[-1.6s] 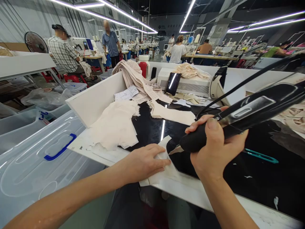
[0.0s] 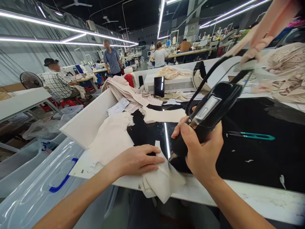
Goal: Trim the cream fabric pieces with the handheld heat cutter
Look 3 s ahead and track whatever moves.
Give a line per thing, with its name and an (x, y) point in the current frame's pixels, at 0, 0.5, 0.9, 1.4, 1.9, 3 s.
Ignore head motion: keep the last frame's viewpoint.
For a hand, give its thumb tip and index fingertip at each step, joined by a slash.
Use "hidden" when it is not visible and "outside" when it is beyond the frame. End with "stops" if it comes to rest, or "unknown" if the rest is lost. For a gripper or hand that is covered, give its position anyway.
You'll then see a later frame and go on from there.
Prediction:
black handheld heat cutter: (206, 118) (207, 118) (202, 114) (193, 113) (189, 112) (229, 95)
cream fabric piece: (161, 177) (160, 176) (160, 176) (161, 177) (162, 177) (152, 168)
left hand: (157, 167)/(163, 162) (160, 171)/(165, 162) (160, 172)/(165, 162) (162, 173)/(166, 162) (161, 172)/(167, 162) (150, 150)/(149, 153)
right hand: (177, 122)/(189, 122) (175, 123)/(188, 122) (174, 117)/(187, 119) (171, 116)/(184, 117) (169, 112)/(183, 114) (201, 127)/(201, 112)

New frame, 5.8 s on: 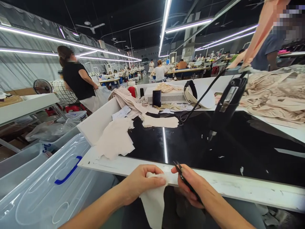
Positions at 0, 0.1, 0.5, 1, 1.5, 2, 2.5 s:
cream fabric piece: (153, 198) (154, 197) (155, 192) (156, 192) (156, 193) (156, 194) (156, 196)
teal thread snips: hidden (188, 183) (176, 182) (173, 187) (172, 187) stops
left hand: (173, 181)/(161, 182) (172, 179)/(161, 183) (171, 182)/(168, 189) (174, 188)/(166, 196) (172, 188)/(164, 196) (172, 189)/(164, 196) (173, 192)/(161, 200)

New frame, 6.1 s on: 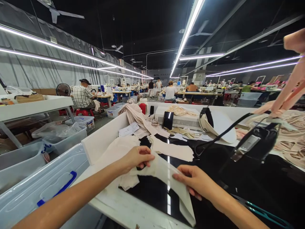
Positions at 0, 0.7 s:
cream fabric piece: (166, 175) (167, 149)
left hand: (161, 157)/(151, 157) (152, 146)/(155, 147)
right hand: (169, 172)/(177, 180) (179, 154)/(173, 155)

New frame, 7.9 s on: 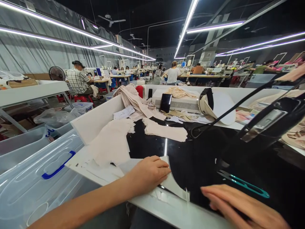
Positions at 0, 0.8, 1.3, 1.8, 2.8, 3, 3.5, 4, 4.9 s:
black handheld heat cutter: (255, 130) (238, 127) (222, 124) (219, 123) stops
cream fabric piece: (157, 173) (161, 177) (159, 182) (157, 181) stops
left hand: (168, 175)/(169, 174) (184, 180)/(181, 183) (187, 185)/(185, 185) (190, 184)/(187, 181) (187, 179)/(186, 180) (188, 179)/(187, 179) (183, 180)/(185, 177) (185, 184)/(181, 181) (185, 183)/(181, 180)
right hand: (196, 204)/(191, 197) (208, 128)/(228, 128) (202, 124)/(213, 123) (201, 123)/(208, 116) (203, 125)/(207, 125) (202, 126)/(205, 126) (201, 127)/(204, 125) (201, 126)/(205, 124) (201, 126)/(206, 123)

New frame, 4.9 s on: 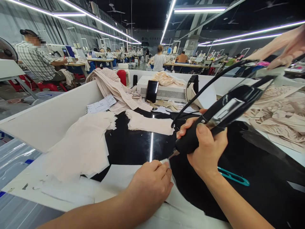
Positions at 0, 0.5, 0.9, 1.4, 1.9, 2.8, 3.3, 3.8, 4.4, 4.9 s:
black handheld heat cutter: (218, 118) (218, 118) (213, 120) (244, 119) (250, 136) (247, 138) (253, 142) (257, 142) (229, 131) (240, 131)
cream fabric piece: (142, 181) (141, 181) (141, 181) (140, 171) (132, 166) (131, 165) (132, 166) (134, 165) stops
left hand: (171, 179)/(168, 175) (172, 179)/(168, 171) (172, 178)/(169, 169) (159, 166)/(158, 161) (171, 184)/(171, 178) (172, 187)/(170, 176) (172, 186)/(171, 176) (164, 186)/(165, 178) (165, 186)/(167, 179) (166, 185)/(167, 179)
right hand: (194, 120)/(197, 115) (193, 120)/(198, 115) (189, 123)/(194, 117) (211, 122)/(214, 120) (219, 136)/(219, 132) (218, 139)/(218, 131) (216, 144)/(221, 134) (221, 145)/(223, 133) (198, 134)/(206, 126) (206, 133)/(213, 130)

